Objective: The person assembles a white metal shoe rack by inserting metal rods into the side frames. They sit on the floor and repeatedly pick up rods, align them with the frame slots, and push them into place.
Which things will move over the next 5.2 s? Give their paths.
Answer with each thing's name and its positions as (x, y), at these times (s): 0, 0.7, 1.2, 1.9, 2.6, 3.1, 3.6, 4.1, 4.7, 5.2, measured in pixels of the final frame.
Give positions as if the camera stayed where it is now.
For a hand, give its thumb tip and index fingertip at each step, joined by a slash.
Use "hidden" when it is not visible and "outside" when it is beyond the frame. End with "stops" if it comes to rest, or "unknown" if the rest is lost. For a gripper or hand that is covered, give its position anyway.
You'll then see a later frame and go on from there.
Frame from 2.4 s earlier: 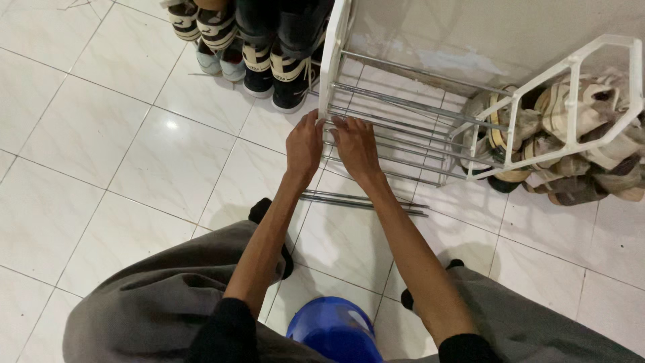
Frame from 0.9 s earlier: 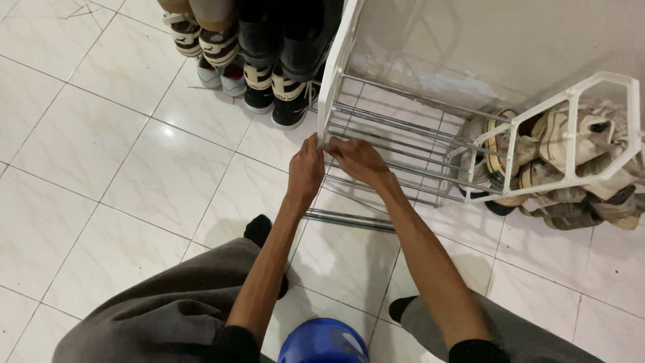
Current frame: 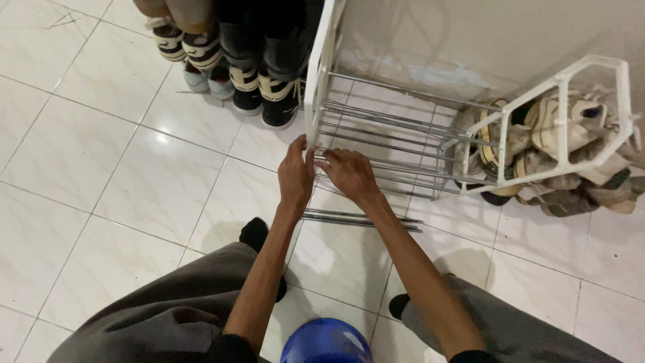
white shoe rack with metal rods: (418, 136) (395, 138) (392, 131) (392, 129) (393, 130) (391, 130) stops
silver metal rod: (405, 170) (384, 168) (379, 164) (375, 168) (378, 170) (378, 172) (375, 165) (373, 174) (372, 181) (381, 171)
left hand: (313, 148)/(304, 137) (407, 182)/(412, 168) (461, 186)/(467, 176) (457, 181)/(454, 179) (468, 182)/(461, 180) (465, 183)/(467, 178) (457, 180)/(461, 178) (466, 181)/(458, 178) (465, 179)/(453, 184) (466, 179)/(463, 177)
right hand: (319, 167)/(329, 161) (440, 183)/(444, 181) (480, 184)/(494, 175) (478, 181)/(487, 178) stops

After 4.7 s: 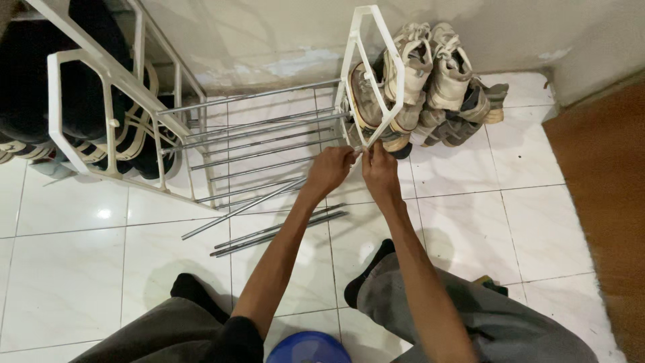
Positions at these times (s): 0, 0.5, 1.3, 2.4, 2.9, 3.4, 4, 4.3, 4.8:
silver metal rod: (270, 196) (269, 184) (268, 194) (268, 196) (274, 191) (285, 223) (264, 191) (267, 194) (268, 187)

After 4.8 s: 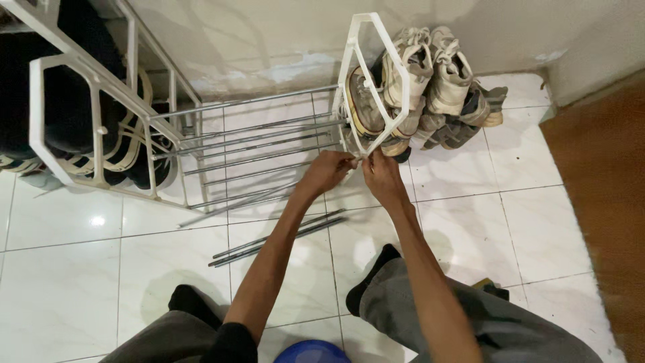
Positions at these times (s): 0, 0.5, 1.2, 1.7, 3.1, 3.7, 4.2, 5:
white shoe rack with metal rods: (257, 141) (261, 190) (267, 171) (258, 167) (266, 166) (266, 166) (265, 152) (276, 157)
silver metal rod: (267, 194) (272, 233) (258, 239) (268, 237) (296, 244) (295, 247) (280, 255) (280, 255)
left hand: (352, 165)/(354, 163) (330, 168)/(333, 171) (331, 177)/(328, 175) (331, 199)/(330, 192) (285, 249)/(292, 235) (281, 234)/(279, 226) (247, 220)/(249, 208) (229, 214)/(225, 206)
right hand: (365, 158)/(368, 150) (372, 156)/(375, 146) (375, 163)/(380, 166) (356, 174)/(372, 163) (332, 243)/(327, 240) (320, 236)/(322, 230) (297, 202)/(292, 192) (262, 201)/(264, 195)

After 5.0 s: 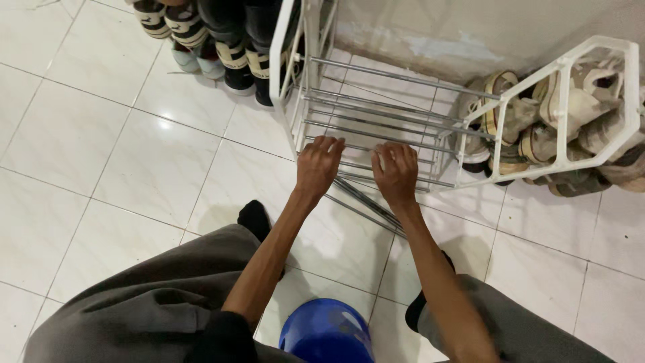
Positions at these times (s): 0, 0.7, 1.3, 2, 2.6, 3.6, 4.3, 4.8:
white shoe rack with metal rods: (403, 119) (399, 124) (392, 119) (392, 120) (396, 124) (392, 119) (388, 122) (386, 122)
silver metal rod: (395, 116) (388, 120) (388, 118) (386, 119) (392, 122) (387, 116) (382, 118) (381, 118)
left hand: (340, 150)/(340, 142) (302, 116)/(299, 107) (291, 121)/(292, 114) (291, 125)/(290, 109) (294, 127)/(292, 110) (291, 124)/(288, 110) stops
right hand: (373, 152)/(378, 148) (317, 115)/(325, 110) (307, 105)/(321, 109) (304, 108)/(305, 103) (303, 110)/(310, 113) (300, 103)/(309, 104) (301, 107)/(298, 94) (294, 103)/(296, 98)

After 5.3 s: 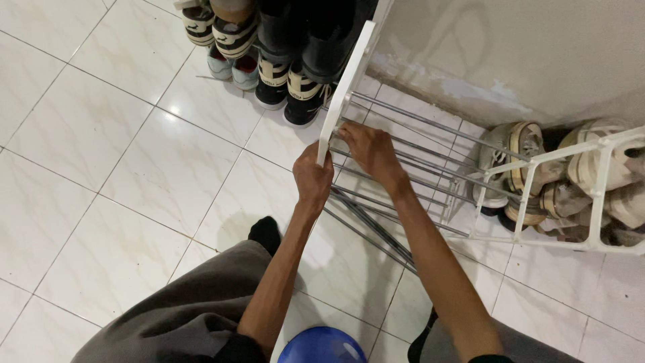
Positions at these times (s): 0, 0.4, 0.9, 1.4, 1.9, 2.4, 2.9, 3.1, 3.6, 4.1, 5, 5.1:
white shoe rack with metal rods: (429, 169) (427, 168) (430, 168) (441, 169) (422, 173) (422, 173) (400, 163) (397, 160) stops
silver metal rod: (428, 168) (433, 172) (427, 173) (421, 176) (407, 174) (417, 176) (408, 174) (402, 169) (403, 173) (401, 165) (398, 171) (395, 171)
left hand: (327, 148)/(327, 143) (325, 151)/(326, 144) (330, 149)/(330, 143) (335, 180)/(316, 172) (379, 205)/(375, 188) (457, 200)/(468, 182) (471, 195)/(480, 185) (481, 195)/(484, 190) (486, 191)/(482, 189) (486, 191)/(494, 177) (488, 191)/(485, 193) (489, 192)/(482, 191)
right hand: (340, 134)/(347, 135) (335, 135)/(341, 135) (338, 148)/(342, 145) (396, 163)/(409, 157) (449, 188)/(458, 183) (505, 227)/(512, 236) (520, 224)/(510, 214) (497, 207)/(497, 193) (498, 193)/(489, 186) (503, 193)/(496, 181) stops

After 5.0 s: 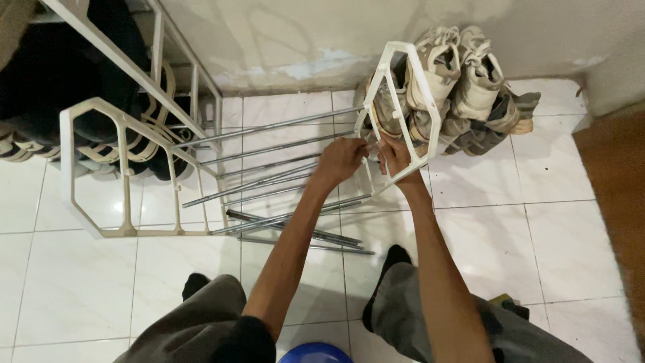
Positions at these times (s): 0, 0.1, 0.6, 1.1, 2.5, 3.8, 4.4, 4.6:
silver metal rod: (274, 176) (273, 177) (273, 177) (273, 174) (284, 189) (284, 203) (283, 188) (259, 171)

